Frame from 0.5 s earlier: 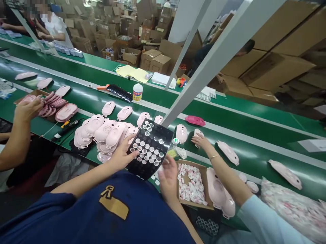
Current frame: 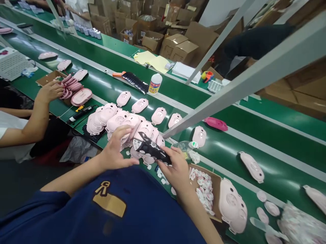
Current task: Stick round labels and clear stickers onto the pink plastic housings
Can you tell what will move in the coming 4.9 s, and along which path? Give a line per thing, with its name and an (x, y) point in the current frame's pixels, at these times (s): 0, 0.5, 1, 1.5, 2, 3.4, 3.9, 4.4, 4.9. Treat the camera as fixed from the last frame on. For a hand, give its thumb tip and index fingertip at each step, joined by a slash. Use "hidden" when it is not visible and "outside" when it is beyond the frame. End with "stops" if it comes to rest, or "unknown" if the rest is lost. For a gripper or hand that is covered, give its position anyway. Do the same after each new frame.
black sheet of round stickers: (151, 148) (133, 141) (126, 135) (116, 134) (126, 134) (124, 126) (125, 119) (125, 125) (129, 127)
left hand: (141, 162)/(139, 134) (128, 143)/(132, 138) (125, 135)/(128, 136) (115, 130)/(118, 130) (124, 132)/(127, 133) (124, 126)/(129, 122) (122, 121)/(128, 117) (119, 124)/(125, 123) (125, 126)/(133, 124)
right hand: (156, 157)/(156, 145) (137, 145)/(134, 140) (133, 137)/(129, 136) (121, 134)/(120, 135) (134, 119)/(135, 119) (131, 111)/(130, 112) (130, 116)/(130, 117) (138, 120)/(139, 123) (151, 127)/(151, 130)

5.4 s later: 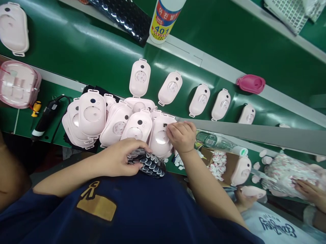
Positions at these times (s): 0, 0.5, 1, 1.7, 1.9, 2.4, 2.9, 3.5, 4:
black sheet of round stickers: (148, 162) (148, 163) (147, 162) (146, 162) (146, 163) (146, 162) (146, 162) (118, 173) hidden
left hand: (139, 163)/(150, 153) (139, 165)/(150, 154) (138, 164)/(149, 153) (138, 164)/(148, 153) (137, 164)/(149, 154) (138, 164)/(148, 154) (138, 165)/(148, 153) (102, 169)/(107, 154) unknown
right hand: (168, 128)/(165, 129) (168, 126)/(166, 127) (167, 126)/(166, 128) (166, 125)/(164, 126) (167, 126)/(163, 125) (167, 126)/(164, 127) (166, 126)/(164, 128) (159, 132)/(162, 124) (175, 151)/(183, 143)

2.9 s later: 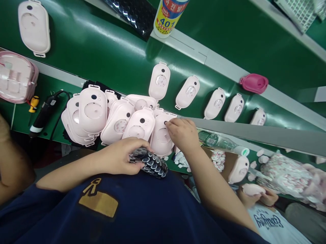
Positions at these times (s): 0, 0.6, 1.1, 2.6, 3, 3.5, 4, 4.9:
black sheet of round stickers: (149, 161) (120, 170) hidden (88, 133) (97, 135) (94, 139) stops
pink plastic housing: (139, 127) (139, 127) (139, 127) (139, 127) (139, 127) (135, 130) (152, 146) (186, 177)
left hand: (141, 164)/(152, 152) (107, 171)/(114, 156) unknown
right hand: (169, 125)/(166, 126) (161, 130)/(164, 123) (177, 150)/(186, 142) (187, 178)/(183, 169) (196, 171)/(192, 165) (198, 161)/(192, 156) (205, 184)/(197, 180) (203, 166)/(198, 167)

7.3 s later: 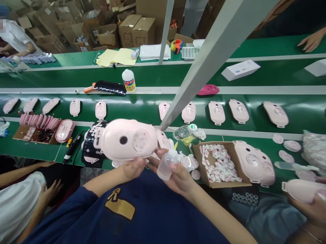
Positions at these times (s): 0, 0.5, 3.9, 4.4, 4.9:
pink plastic housing: (128, 140) (157, 154) (167, 153) (167, 155) (138, 139)
clear squeeze bottle with yellow tip: (168, 163) (189, 151) hidden hidden hidden
round pink patterned label: (141, 141) (158, 156) (160, 170) (160, 172) (138, 148)
left hand: (140, 158)/(145, 134) (150, 161)/(156, 143) (154, 172)/(154, 147) (155, 175)/(155, 149) (138, 152)/(131, 136)
right hand: (171, 164)/(158, 154) (179, 157)/(177, 146) unknown

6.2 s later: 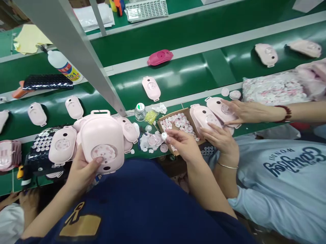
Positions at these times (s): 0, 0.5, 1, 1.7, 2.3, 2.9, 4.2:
pink plastic housing: (102, 143) (121, 148) (130, 153) (131, 151) (130, 148) (130, 146) hidden
small white cartoon charm: (165, 136) (156, 158) (134, 165) (130, 159) (131, 154) (129, 155) hidden
round pink patterned label: (104, 154) (120, 158) (128, 159) (130, 158) (130, 156) (128, 157) hidden
left hand: (105, 153)/(96, 138) (118, 160)/(111, 140) (126, 164)/(122, 143) (130, 165)/(127, 142) (127, 162)/(125, 138) (133, 161)/(128, 141) unknown
right hand: (166, 137)/(164, 131) (155, 163)/(153, 153) (136, 168)/(136, 165) (135, 162)/(133, 162) (138, 163)/(142, 140) (135, 159)/(142, 128) (124, 149)/(123, 144)

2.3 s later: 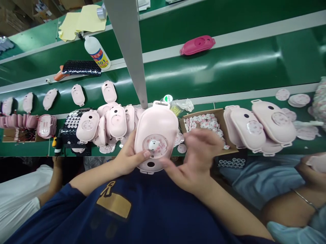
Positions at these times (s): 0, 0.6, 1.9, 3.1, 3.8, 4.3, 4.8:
pink plastic housing: (156, 138) (156, 135) hidden (107, 84) stops
pink plastic housing: (117, 122) (117, 122) (117, 122) (129, 133) (140, 136) (138, 139) (139, 141)
round pink patterned label: (156, 146) (153, 146) hidden (106, 84) stops
round pink patterned label: hidden hidden hidden (169, 140) (139, 139) (136, 142) (137, 146)
right hand: (161, 154)/(174, 131) (157, 150)/(169, 120) (142, 140)/(141, 134) (164, 139)/(164, 136) (141, 149)/(135, 141) (137, 148)/(132, 140) (144, 150)/(138, 153)

